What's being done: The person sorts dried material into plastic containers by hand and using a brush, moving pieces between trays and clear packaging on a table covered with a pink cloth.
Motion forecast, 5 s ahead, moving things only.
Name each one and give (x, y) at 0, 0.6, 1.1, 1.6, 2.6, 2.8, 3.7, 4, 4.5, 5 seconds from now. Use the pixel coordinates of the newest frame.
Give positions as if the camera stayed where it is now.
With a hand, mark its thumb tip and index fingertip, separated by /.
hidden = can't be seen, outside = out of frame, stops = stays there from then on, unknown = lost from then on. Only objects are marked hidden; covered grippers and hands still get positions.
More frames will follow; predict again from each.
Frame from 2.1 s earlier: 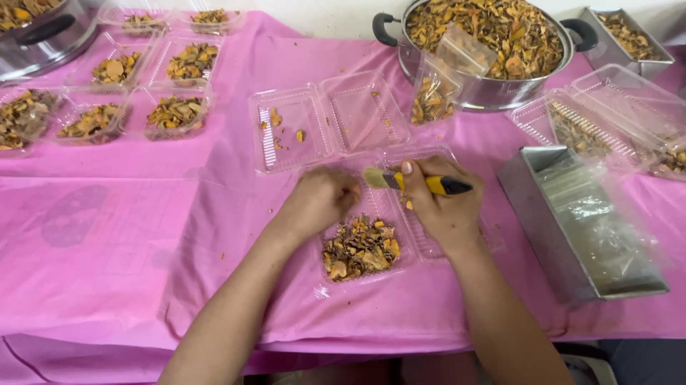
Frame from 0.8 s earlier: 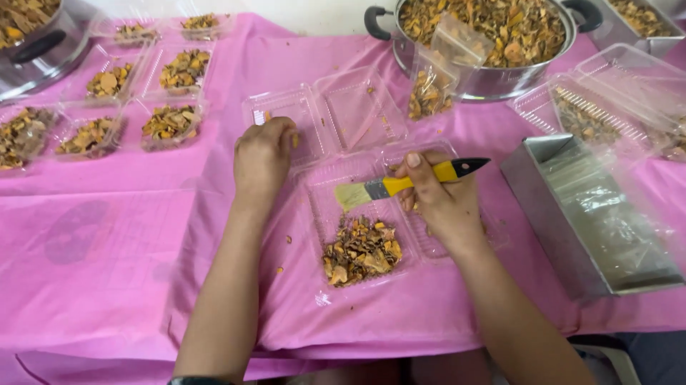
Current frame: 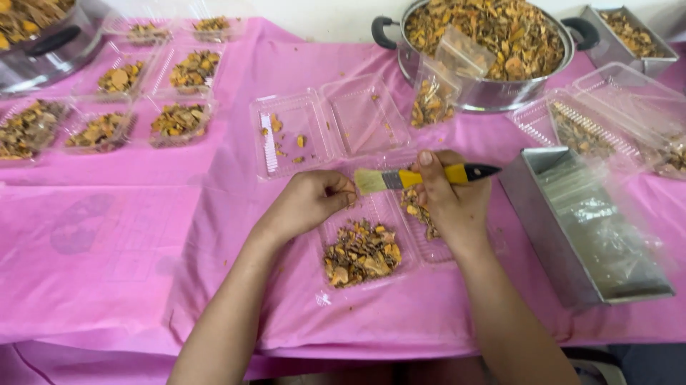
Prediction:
yellow and black paintbrush: (422, 178) (416, 182) (417, 177) (401, 192) (418, 181) (418, 181) (404, 193) (392, 191) (420, 178) (425, 181)
left hand: (348, 199)/(353, 197) (338, 159)/(343, 153) (346, 173)/(347, 153) (339, 173)/(332, 140) (319, 169)/(319, 159) (345, 202)/(341, 198) (333, 160)/(324, 134) (306, 139)/(298, 116) (353, 215)/(354, 194) (356, 195)/(366, 191)
right hand: (423, 153)/(415, 168) (422, 168)/(409, 175) (421, 158)/(409, 172) (399, 172)/(394, 185) (414, 160)/(409, 172) (415, 159)/(410, 170) (386, 188)/(387, 191) (377, 186)/(378, 190) (409, 167)/(409, 174) (418, 165)/(414, 177)

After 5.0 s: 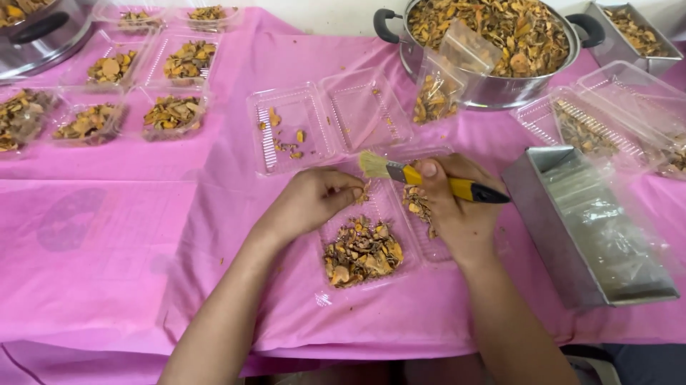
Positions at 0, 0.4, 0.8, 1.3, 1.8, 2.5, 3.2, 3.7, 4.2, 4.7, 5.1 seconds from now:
yellow and black paintbrush: (429, 180) (427, 183) (405, 199) (399, 199) (413, 194) (417, 190) (402, 200) (424, 191) stops
small brown dried chip: (361, 197) (346, 185) (340, 175) (330, 165) hidden hidden hidden hidden hidden hidden hidden
left hand: (357, 194)/(366, 190) (341, 195)/(347, 185) (334, 183)/(331, 160) (336, 178)/(342, 155) (305, 158)/(308, 140) (356, 218)/(355, 219) (343, 169)/(354, 162) (336, 195)/(334, 175) (348, 220)/(344, 220) (363, 231)/(357, 225) (357, 211)/(361, 207)
right hand: (422, 163)/(417, 176) (423, 165)/(417, 177) (389, 187)/(395, 201) (391, 191)/(392, 194) (396, 179)/(396, 191) (405, 173)/(406, 188) (396, 189)/(399, 198) (410, 173)/(409, 189) (407, 172)/(408, 188) (405, 173)/(407, 188) (410, 170)/(410, 186)

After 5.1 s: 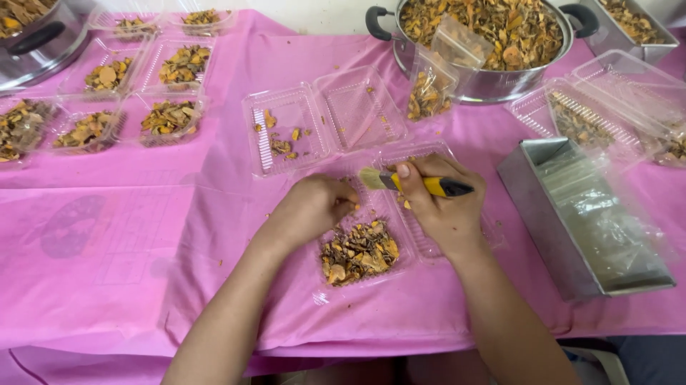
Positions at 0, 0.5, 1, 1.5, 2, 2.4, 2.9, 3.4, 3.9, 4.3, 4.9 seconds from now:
yellow and black paintbrush: (414, 183) (401, 190) (431, 178) (393, 194) (420, 183) (423, 179) (419, 180) (417, 179) (418, 180) (402, 193) (407, 189)
small orange dried chip: (355, 206) (333, 165) (341, 165) (326, 159) hidden hidden hidden hidden hidden hidden hidden
small orange dried chip: hidden hidden hidden hidden hidden hidden hidden (352, 188) (338, 159) (343, 170) (341, 166)
left hand: (354, 208)/(359, 204) (341, 173)/(348, 158) (340, 170)/(343, 159) (328, 160)/(331, 150) (286, 143)/(288, 135) (374, 249)/(364, 220) (373, 227)/(366, 217) (356, 200)/(364, 188) (346, 172)/(355, 147) (347, 179)/(352, 162) (345, 177)/(346, 154)
right hand: (404, 165)/(405, 181) (398, 172)/(396, 181) (425, 166)/(415, 171) (382, 177)/(386, 198) (408, 162)/(408, 185) (410, 157)/(413, 182) (408, 158)/(409, 178) (412, 162)/(409, 177) (414, 172)/(407, 181) (400, 173)/(403, 195) (402, 176)/(399, 193)

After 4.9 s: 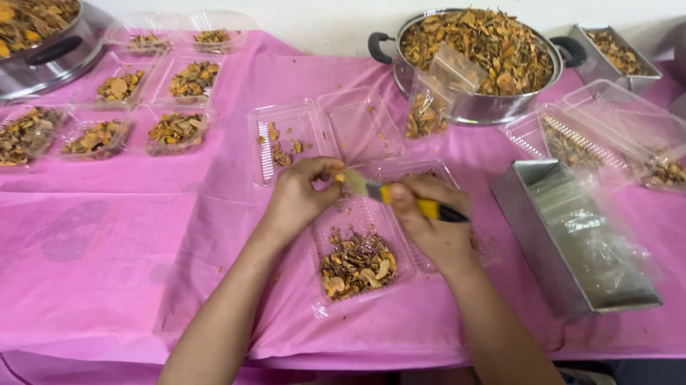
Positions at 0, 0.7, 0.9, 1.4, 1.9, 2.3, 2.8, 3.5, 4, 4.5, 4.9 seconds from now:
yellow and black paintbrush: (402, 200) (413, 192) (414, 194) (410, 194) (407, 199) (417, 184) (432, 172) (411, 190) (401, 198) (392, 197) (404, 191)
left hand: (343, 188)/(344, 166) (363, 244)/(353, 230) (356, 246)/(349, 237) (341, 209)/(349, 202) (342, 220)/(341, 213) (346, 192)/(351, 184) (346, 170)/(344, 163) (342, 174)/(342, 167) (336, 175)/(341, 167) (303, 155)/(306, 146) (355, 221)/(348, 206)
right hand: (397, 187)/(395, 204) (403, 174)/(402, 185) (402, 175)/(402, 187) (397, 178)/(398, 189) (393, 182)/(396, 194) (409, 174)/(404, 184) (442, 162)/(419, 166) (409, 180)/(397, 184) (396, 186)/(389, 189) (380, 188)/(381, 201) (393, 178)/(390, 181)

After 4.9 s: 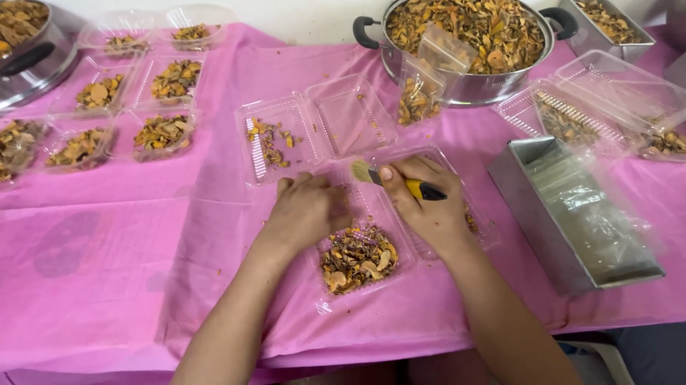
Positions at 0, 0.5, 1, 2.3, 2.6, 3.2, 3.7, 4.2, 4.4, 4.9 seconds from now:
yellow and black paintbrush: (398, 182) (394, 186) (410, 171) (398, 188) (399, 189) (400, 187) (405, 184) (409, 195) (413, 182) (408, 191)
orange dried slice: hidden hidden hidden hidden hidden (350, 187) (328, 177) (337, 187) (338, 190) (332, 183)
left hand: (351, 215)/(343, 200) (343, 209)/(344, 202) (336, 182)/(332, 147) (346, 271)/(325, 285) (347, 272)/(333, 282) (344, 190)/(351, 176) (324, 176)/(327, 164) (335, 189)/(342, 179) (335, 193)/(340, 181) (327, 192)/(328, 156)
right hand: (385, 169)/(382, 173) (382, 175)/(382, 180) (404, 165)/(397, 172) (387, 172)/(398, 195) (388, 174)/(394, 193) (393, 172)/(392, 184) (396, 176)/(390, 181) (407, 169)/(402, 194) (419, 170)/(401, 176) (401, 179)/(398, 194)

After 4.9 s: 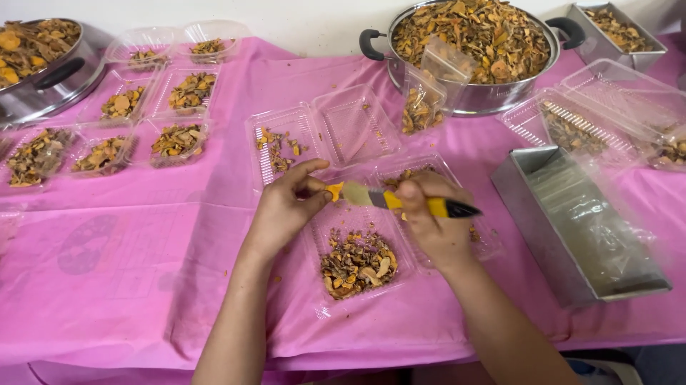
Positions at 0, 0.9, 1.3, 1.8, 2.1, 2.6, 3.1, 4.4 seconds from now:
yellow and black paintbrush: (407, 202) (405, 200) (406, 200) (404, 202) (405, 201) (405, 199) (386, 219) (400, 208)
orange dried slice: (334, 191) (279, 165) (279, 165) (279, 165) (279, 165) hidden hidden hidden
small orange dried slice: hidden hidden hidden hidden (373, 226) (327, 174) (313, 167) hidden
left hand: (331, 200)/(333, 166) (377, 280)/(374, 252) (381, 271)/(374, 264) (377, 271)/(373, 256) (366, 228)/(371, 224) (332, 172)/(334, 166) (322, 164)/(323, 154) (342, 193)/(347, 184)
right hand: (400, 190)/(398, 205) (392, 181)/(398, 204) (395, 179)/(399, 200) (392, 182)/(396, 199) (403, 183)/(399, 197) (407, 196)/(392, 202) (380, 207)/(383, 224) (395, 194)/(397, 209)

